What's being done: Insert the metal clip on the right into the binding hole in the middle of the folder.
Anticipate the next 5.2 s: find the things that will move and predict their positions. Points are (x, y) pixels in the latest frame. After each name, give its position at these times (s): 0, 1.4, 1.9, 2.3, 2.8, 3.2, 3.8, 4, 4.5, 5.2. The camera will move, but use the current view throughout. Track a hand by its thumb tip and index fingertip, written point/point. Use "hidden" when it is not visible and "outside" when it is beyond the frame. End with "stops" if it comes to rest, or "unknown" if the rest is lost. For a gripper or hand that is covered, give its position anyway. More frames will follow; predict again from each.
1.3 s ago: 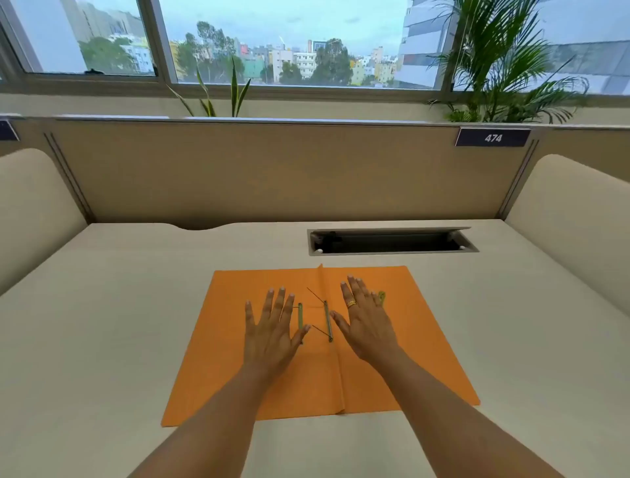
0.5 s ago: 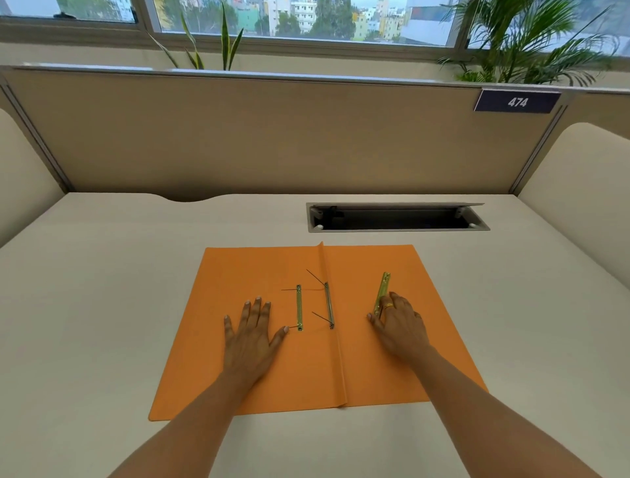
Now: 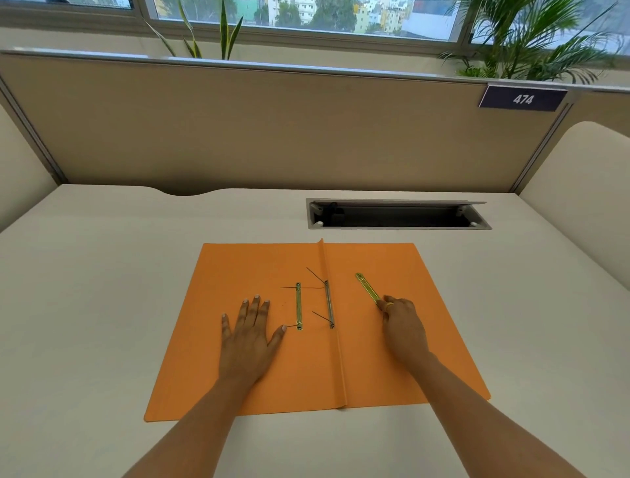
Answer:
gold metal clip strip: (371, 292) (379, 310) (363, 307) (305, 290) (293, 296) (299, 293) (303, 296) stops
left hand: (289, 326)/(265, 295) (283, 326)/(265, 296) (282, 315)/(268, 298) (305, 290)/(308, 296) (296, 291)/(302, 294) (302, 287)/(308, 291) (307, 291)/(310, 294) stops
right hand: (387, 307)/(380, 299) (396, 331)/(393, 323) (374, 329)/(375, 326) (317, 311)/(318, 311) (319, 286)/(318, 273) (328, 294)/(313, 269) (326, 298)/(312, 271) (320, 292)/(314, 275) (316, 315)/(313, 315) (314, 311)/(314, 307)

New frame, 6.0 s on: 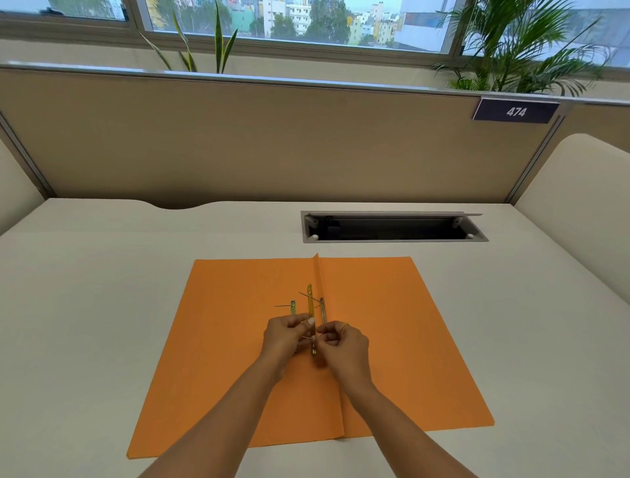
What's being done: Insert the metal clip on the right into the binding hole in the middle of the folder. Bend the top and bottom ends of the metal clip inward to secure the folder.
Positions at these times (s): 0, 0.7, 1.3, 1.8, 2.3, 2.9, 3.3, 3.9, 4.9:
gold metal clip strip: (312, 319) (326, 326) (328, 329) (329, 331) stops
left hand: (312, 321)/(310, 319) (299, 350)/(307, 338) (301, 353)/(309, 343) (304, 356)/(312, 345) (340, 367)/(330, 323) (348, 376)/(334, 324) (351, 381)/(333, 326) (352, 399)/(333, 324) (350, 395)/(333, 325)
right hand: (317, 337)/(316, 334) (335, 344)/(332, 341) (343, 342)/(333, 337) (336, 353)/(335, 338) (340, 348)/(333, 334) (337, 349)/(334, 338) (335, 349)/(333, 337) (342, 354)/(336, 350) (333, 367)/(330, 362)

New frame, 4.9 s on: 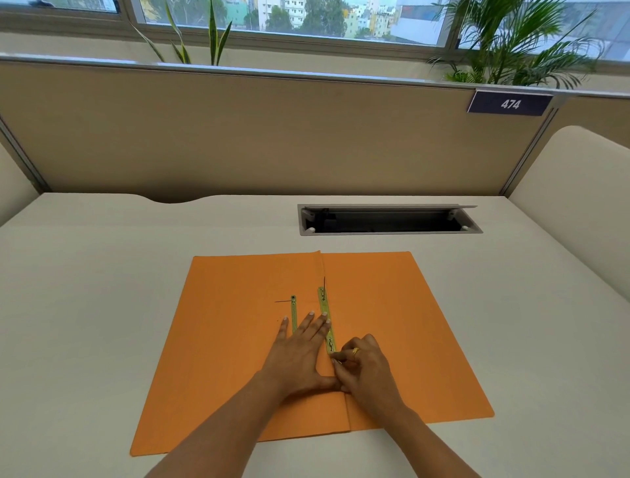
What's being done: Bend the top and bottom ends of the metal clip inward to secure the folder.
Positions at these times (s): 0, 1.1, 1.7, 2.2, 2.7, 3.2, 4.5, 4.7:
left hand: (346, 381)/(330, 315) (349, 384)/(330, 311) (350, 376)/(322, 336) (349, 374)/(322, 334) (349, 378)/(324, 327) (349, 374)/(322, 336) (351, 374)/(323, 335) (350, 378)/(324, 328)
right hand: (330, 355)/(327, 350) (323, 291)/(325, 283) (330, 287)/(332, 287) (322, 283)/(321, 281) (321, 282)/(320, 279) (321, 282)/(317, 277) (322, 284)/(316, 279) (332, 287)/(324, 282)

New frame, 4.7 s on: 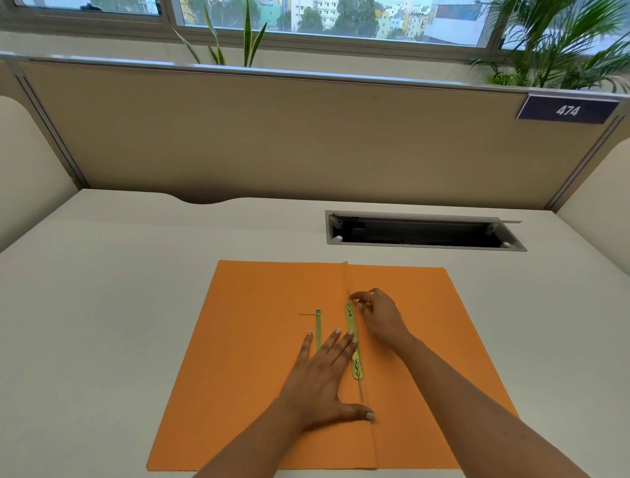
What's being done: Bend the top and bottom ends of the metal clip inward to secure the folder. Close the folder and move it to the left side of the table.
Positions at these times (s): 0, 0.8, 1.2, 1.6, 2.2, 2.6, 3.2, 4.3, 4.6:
orange paper folder: (344, 356) (344, 356) (344, 356) (344, 356) (345, 357) (347, 364) (401, 401) (437, 347) (422, 348)
left hand: (379, 408)/(350, 347) (335, 391)/(308, 375) (275, 446)/(241, 373) (229, 437)/(183, 405) (201, 412)/(171, 407) (172, 387)/(156, 384) (353, 380)/(353, 328) outside/(389, 447) outside/(390, 447)
right hand: (360, 302)/(351, 296) (382, 376)/(383, 347) (406, 421)/(412, 386) (445, 457)/(457, 418) (449, 471)/(462, 427) (450, 472)/(462, 428) (433, 432)/(439, 384) (568, 435)/(586, 413) (547, 455)/(562, 437)

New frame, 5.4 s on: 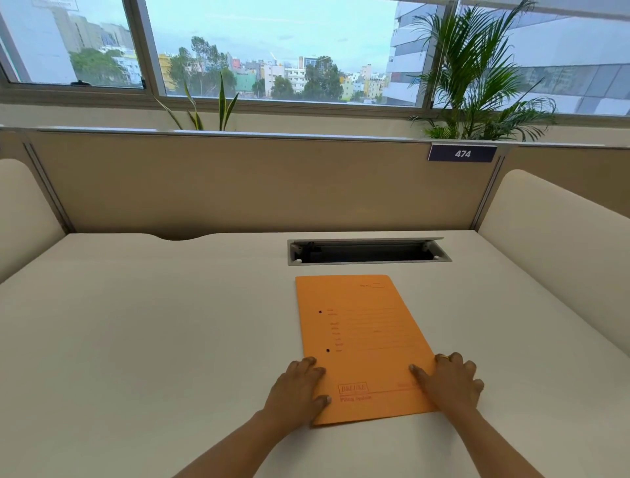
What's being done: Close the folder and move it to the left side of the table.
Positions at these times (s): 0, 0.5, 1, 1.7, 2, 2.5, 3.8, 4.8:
orange paper folder: (364, 345) (361, 344) (360, 341) (355, 334) (360, 338) (344, 328) (52, 297) (5, 298)
left hand: (330, 393)/(323, 363) (322, 331)/(301, 327) (309, 320)/(313, 329) (301, 320)/(304, 319) (306, 335)/(312, 332) (280, 338)/(285, 326) (37, 313)/(22, 299) (18, 319)/(2, 305)
right hand: (413, 360)/(437, 360) (395, 334)/(422, 330) (391, 332)/(419, 325) (410, 329)/(408, 331) (413, 344)/(415, 340) (396, 332)/(402, 328) (106, 293)/(118, 289) outside/(28, 335)

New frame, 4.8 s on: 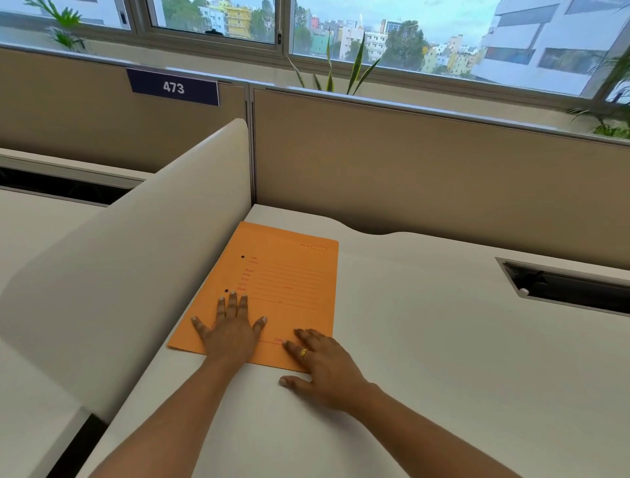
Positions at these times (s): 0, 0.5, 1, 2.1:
orange paper folder: (273, 294) (269, 283) (279, 252) (282, 247)
left hand: (264, 312)/(241, 289) (259, 308)/(238, 286) (258, 297)/(239, 274) (255, 304)/(235, 282)
right hand: (283, 379)/(284, 337) (275, 349)/(279, 325) (289, 307)/(289, 289) (292, 315)/(291, 292)

